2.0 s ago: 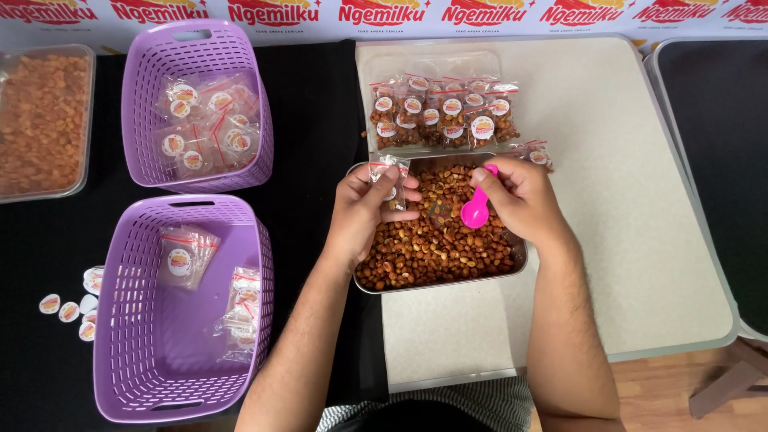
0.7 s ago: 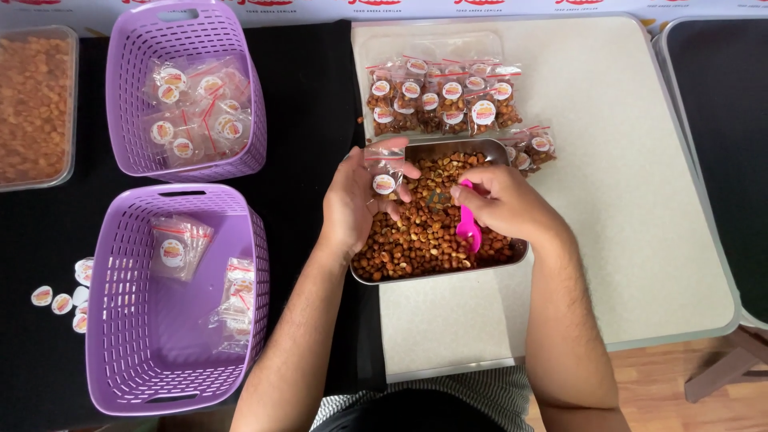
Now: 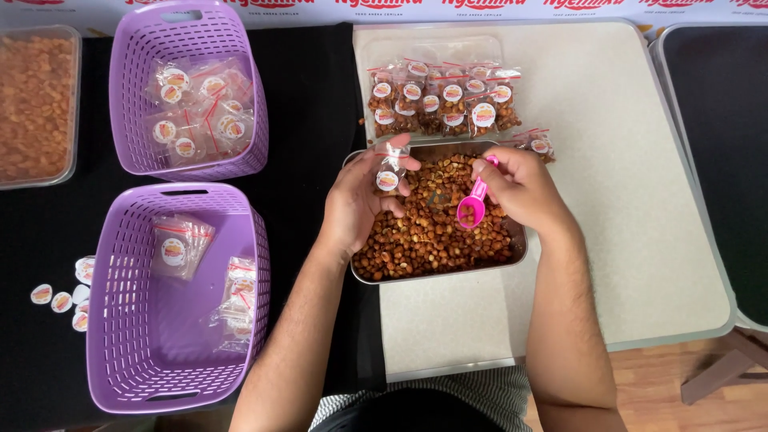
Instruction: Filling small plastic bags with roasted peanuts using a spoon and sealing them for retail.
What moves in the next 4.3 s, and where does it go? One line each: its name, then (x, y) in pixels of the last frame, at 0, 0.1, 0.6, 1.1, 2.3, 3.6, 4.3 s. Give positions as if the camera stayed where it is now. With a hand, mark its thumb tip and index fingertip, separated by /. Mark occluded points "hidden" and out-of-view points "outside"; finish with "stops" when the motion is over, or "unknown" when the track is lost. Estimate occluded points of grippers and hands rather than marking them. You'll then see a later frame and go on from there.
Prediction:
pink plastic spoon: (476, 199) (473, 201) (477, 205) (486, 168) (452, 170) (481, 147) (440, 143)
small clear zip bag with round sticker: (389, 172) (389, 171) (394, 178) (417, 207) (414, 205) (383, 170) (416, 185)
left hand: (372, 154)/(405, 138) (376, 156)/(404, 137) (380, 158)/(413, 146) (419, 182)/(446, 190) (414, 180)/(436, 171) (370, 146)/(403, 139) (437, 209)/(433, 165)
right hand: (478, 168)/(478, 186) (472, 170)/(470, 187) (477, 169)/(474, 187) (523, 129)/(503, 138) (485, 142)/(468, 145) (528, 133)/(509, 132) (447, 170)/(452, 158)

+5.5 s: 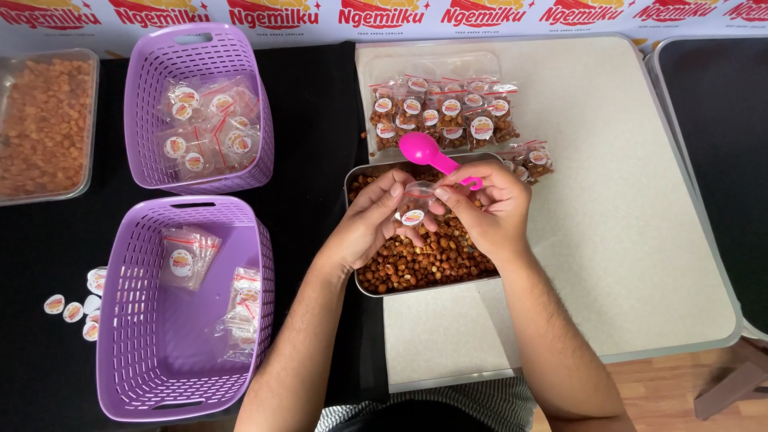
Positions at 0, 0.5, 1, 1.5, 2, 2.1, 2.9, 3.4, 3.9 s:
pink plastic spoon: (433, 157) (462, 173) (496, 192) (466, 207) (405, 196) (409, 201) (434, 235) (453, 228) (444, 235)
small clear zip bag with round sticker: (414, 208) (380, 182) (357, 175) (357, 178) (347, 175) stops
left hand: (401, 186)/(423, 191) (359, 158)/(383, 162) (328, 152)/(362, 155) (326, 154)/(360, 157) (311, 154)/(348, 154) (310, 153)/(346, 153) (309, 153)/(346, 154) (313, 153)/(348, 155) (315, 153)/(351, 155)
right hand: (439, 189)/(447, 177) (491, 151)/(473, 153) (500, 148)/(490, 167) (465, 176)/(467, 194) (423, 204)/(409, 195) (428, 208)/(414, 202) (436, 211)/(425, 224) (450, 205)/(445, 226) (438, 208)/(431, 224)

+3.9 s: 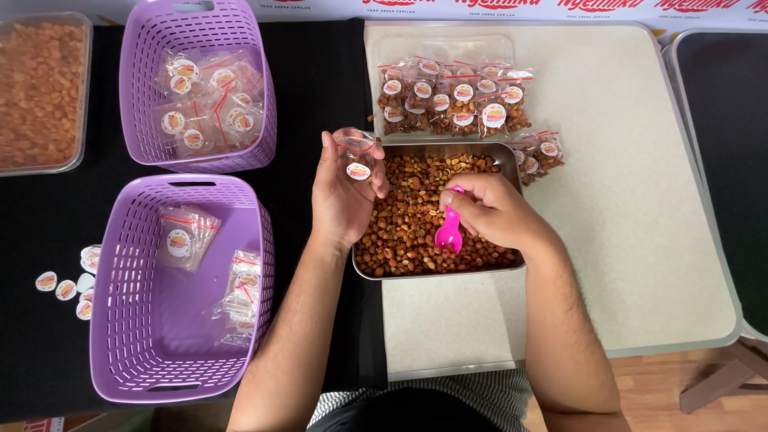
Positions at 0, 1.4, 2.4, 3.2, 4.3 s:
pink plastic spoon: (451, 226) (487, 158) (489, 145) (446, 205) (439, 225)
small clear zip bag with round sticker: (356, 161) (419, 196) (400, 170) (391, 169) (390, 166)
left hand: (323, 135)/(359, 139) (420, 171)/(435, 167) (423, 177)/(424, 160) (404, 156)/(399, 165) (371, 142)/(402, 129)
right hand: (447, 198)/(439, 215) (535, 134)/(513, 135) (538, 144)/(514, 139) (457, 177)/(447, 191) (442, 190)/(436, 208)

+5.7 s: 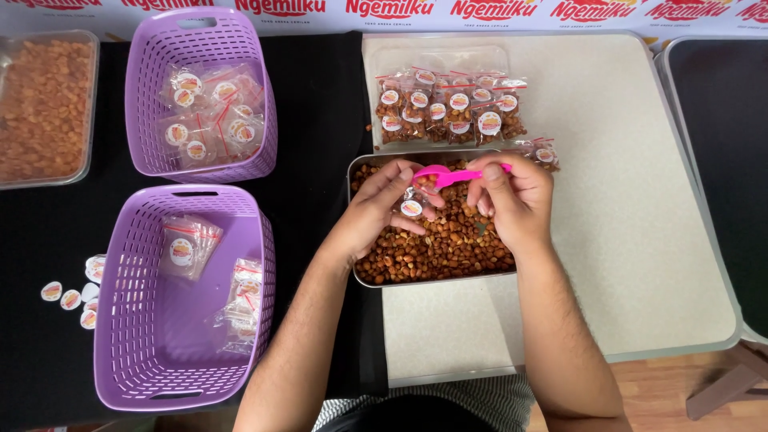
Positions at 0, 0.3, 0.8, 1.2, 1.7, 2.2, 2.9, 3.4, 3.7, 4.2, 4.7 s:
pink plastic spoon: (451, 176) (447, 167) (442, 166) (453, 144) (464, 136) (452, 145) (437, 152) (450, 145) (454, 143) (443, 152) (432, 151)
small clear zip bag with round sticker: (413, 202) (413, 193) (407, 193) (413, 185) (431, 183) (427, 190) (426, 199) (425, 190) (433, 192) (423, 195) (418, 193)
left hand: (407, 171)/(429, 177) (402, 167)/(423, 166) (397, 164)/(423, 159) (429, 198)/(425, 148) (443, 211)/(435, 158) (433, 188)/(438, 180) (434, 189)/(433, 184) (419, 177)/(419, 171) (425, 180)/(428, 178) (432, 186)/(425, 177) (415, 165)/(437, 187)
right hand: (490, 164)/(471, 164) (494, 165)/(471, 164) (483, 170)/(463, 168) (463, 167)/(459, 161) (466, 169)/(477, 162) (456, 177)/(464, 170) (441, 183)/(446, 176) (452, 177)/(458, 168) (456, 175)/(464, 165) (443, 188)/(447, 180) (437, 185)/(440, 185)

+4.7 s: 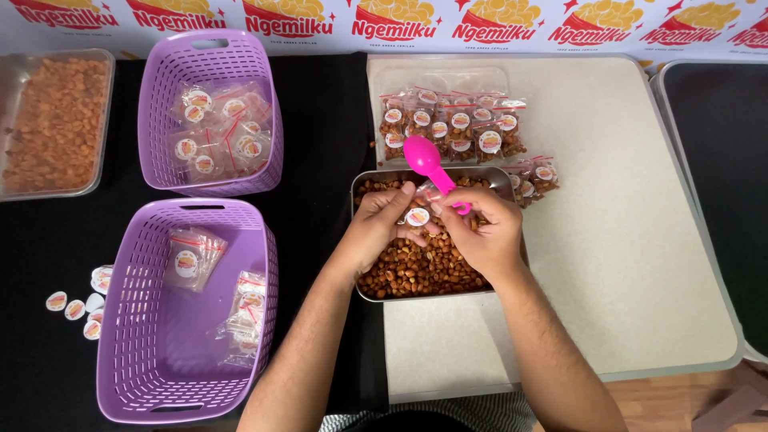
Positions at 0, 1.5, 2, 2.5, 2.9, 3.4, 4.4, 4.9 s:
pink plastic spoon: (433, 169) (432, 252) (492, 191) (463, 190) (452, 196) (444, 203) (473, 192) (473, 209)
small clear zip bag with round sticker: (420, 210) (388, 190) (418, 218) (409, 213) (407, 211) (406, 211) (401, 205) (407, 195)
left hand: (417, 183)/(438, 203) (378, 168)/(403, 164) (422, 194)/(440, 196) (408, 187)/(432, 190) (404, 186)/(431, 189) (403, 185)/(428, 189) (404, 183)/(407, 187) (415, 181)/(420, 185)
right hand: (439, 202)/(441, 202) (434, 221)/(427, 237) (530, 160)/(513, 161) (502, 180)/(487, 175) (479, 195)/(467, 187) (470, 208)/(460, 200) (505, 168)/(495, 168) (491, 181)/(483, 185)

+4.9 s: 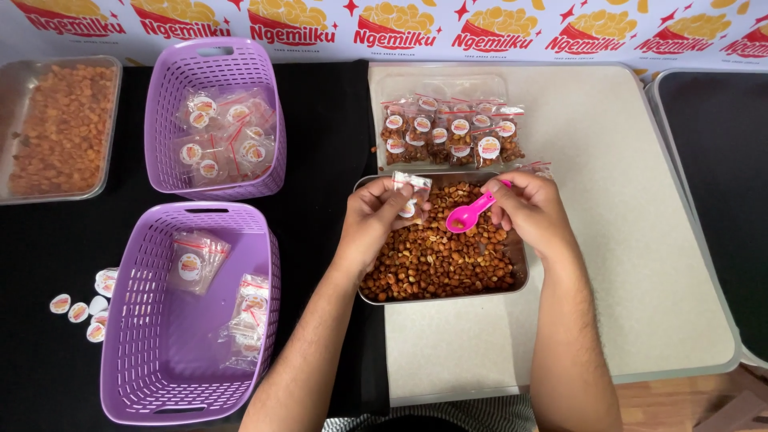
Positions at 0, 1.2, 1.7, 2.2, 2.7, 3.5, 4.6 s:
pink plastic spoon: (474, 210) (498, 194) stops
small clear zip bag with round sticker: (409, 198) (422, 205) (428, 214) (429, 221) (432, 217) (433, 216) (551, 171)
left hand: (417, 184)/(421, 188) (439, 216)/(428, 171) (427, 199)/(429, 193) (431, 207)/(435, 202) (426, 198)/(427, 196) (423, 198)/(428, 201) (420, 195)/(423, 207)
right hand: (491, 185)/(483, 189) (446, 198)/(444, 192) (445, 202)/(442, 199) (442, 211)/(441, 207) (450, 197)/(444, 197) (449, 202)/(448, 197) (562, 163)/(564, 159)

